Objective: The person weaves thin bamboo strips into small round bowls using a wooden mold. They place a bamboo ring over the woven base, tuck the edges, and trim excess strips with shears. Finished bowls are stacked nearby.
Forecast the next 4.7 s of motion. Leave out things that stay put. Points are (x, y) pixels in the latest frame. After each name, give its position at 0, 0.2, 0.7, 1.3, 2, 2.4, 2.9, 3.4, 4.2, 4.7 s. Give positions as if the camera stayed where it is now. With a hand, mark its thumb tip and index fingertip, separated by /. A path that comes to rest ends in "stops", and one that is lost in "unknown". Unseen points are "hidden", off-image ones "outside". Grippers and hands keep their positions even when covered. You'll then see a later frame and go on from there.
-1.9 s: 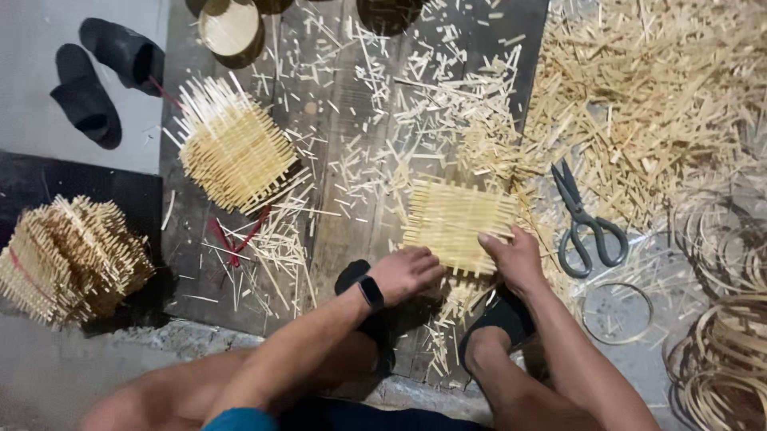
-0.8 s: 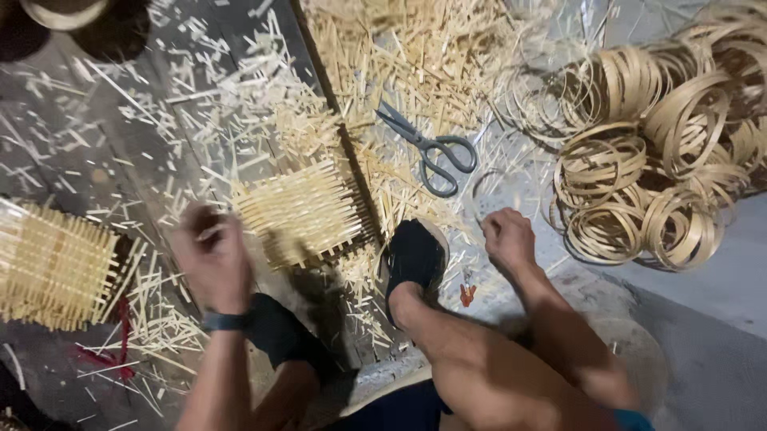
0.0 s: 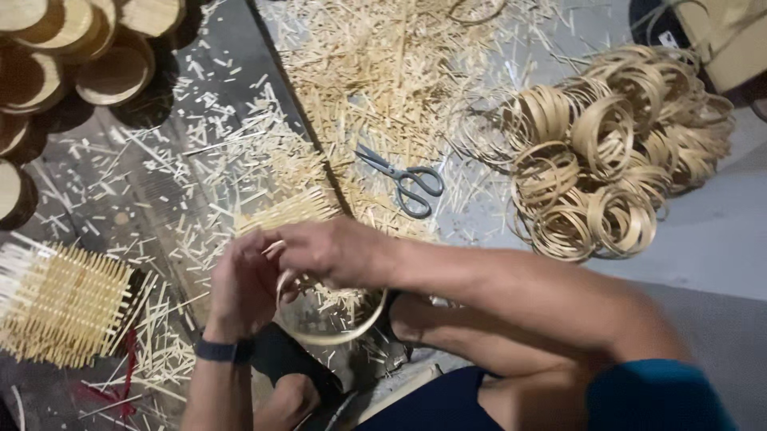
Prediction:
thin bamboo ring: (331, 299) (317, 304) (272, 237) (287, 243) (299, 233) (299, 231) (300, 230) (295, 225) (308, 234) (297, 227)
left hand: (258, 229)/(296, 238) (226, 220)/(271, 267) (201, 224)/(223, 228) (242, 214)/(240, 224) (268, 244)/(264, 242) (272, 243)/(266, 242) (270, 239)/(264, 238) (278, 209)/(273, 204) (289, 203)/(288, 208) (269, 219)/(266, 221)
right hand: (289, 265)/(279, 255) (272, 283)/(279, 271) (312, 178)/(295, 200) (306, 189)/(321, 206) (325, 214)/(326, 204) (325, 212)/(327, 205) (327, 215)/(331, 207) (325, 236)/(330, 248) (318, 203)/(325, 206) (268, 201)/(284, 199)

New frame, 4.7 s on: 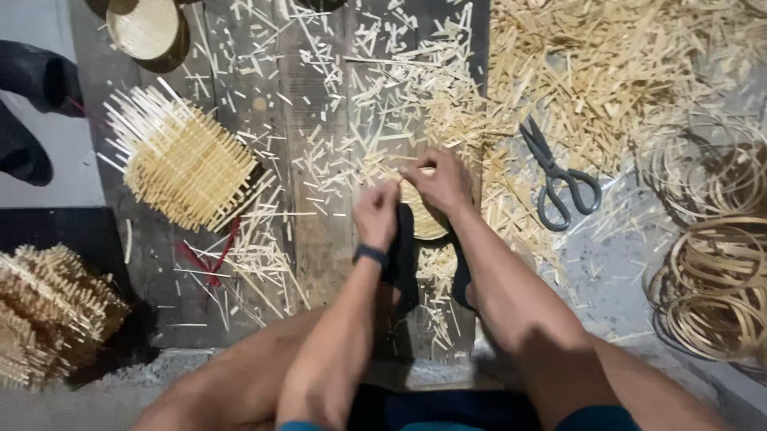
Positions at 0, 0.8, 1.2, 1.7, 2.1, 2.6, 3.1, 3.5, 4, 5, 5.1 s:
woven bamboo mat: (425, 210) (433, 195) (417, 199) (434, 193) (446, 198) (449, 193) (450, 193) (449, 199) (445, 193) (441, 198) (445, 202)
large metal shears: (555, 174) (555, 174) (534, 190) (511, 232) (500, 212) (501, 194) (500, 188) (499, 190) (506, 189) (494, 187) (487, 190)
round wooden mold with block handle: hidden (430, 189) (418, 200) (435, 194) (446, 200) (451, 196) (452, 196) (452, 202) (448, 196) (445, 197) (449, 201)
left hand: (399, 184)/(392, 183) (422, 224)/(436, 211) (433, 221)/(413, 183) (448, 212)/(428, 184) (473, 217)/(445, 196) (473, 217)/(451, 192) (455, 224)/(454, 192) (440, 230)/(457, 201) (447, 227)/(446, 186) (443, 217)/(438, 182) (441, 219)/(442, 183)
right hand: (408, 169)/(423, 170) (603, 212)/(610, 200) (541, 227)/(557, 204) (505, 250)/(528, 238) (507, 233)/(528, 219) (515, 213)/(539, 201) (528, 207)/(541, 199) (526, 210)/(535, 195) (527, 201)/(538, 198) (514, 210)/(534, 194) (513, 209)/(530, 188)

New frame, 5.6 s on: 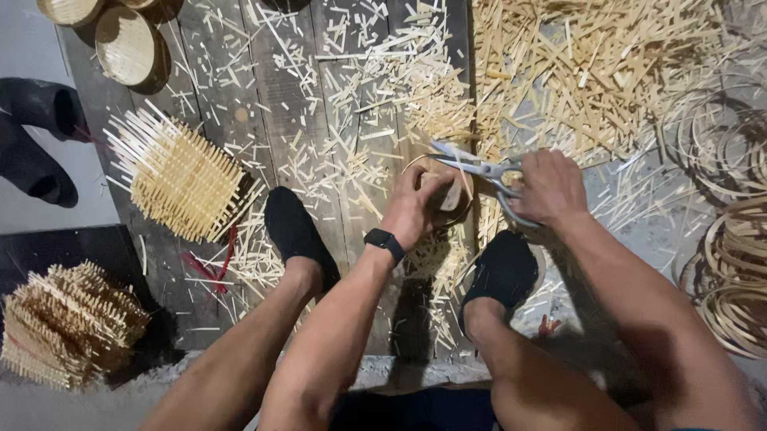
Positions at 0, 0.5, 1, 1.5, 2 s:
woven bamboo mat: (436, 190) (430, 190) (448, 212) (446, 200) (442, 192)
large metal shears: (490, 170) (573, 141) stops
round wooden mold with block handle: (441, 192) (435, 198) (451, 212) (448, 197) (442, 191)
left hand: (445, 221)/(451, 177) (420, 166)/(416, 160) (447, 170)/(439, 172) (423, 203)/(423, 202) (434, 214)/(433, 211)
right hand: (513, 191)/(532, 174) (515, 189)/(529, 175) (483, 193)/(484, 190) (489, 200)/(490, 204) (468, 213)/(467, 214)

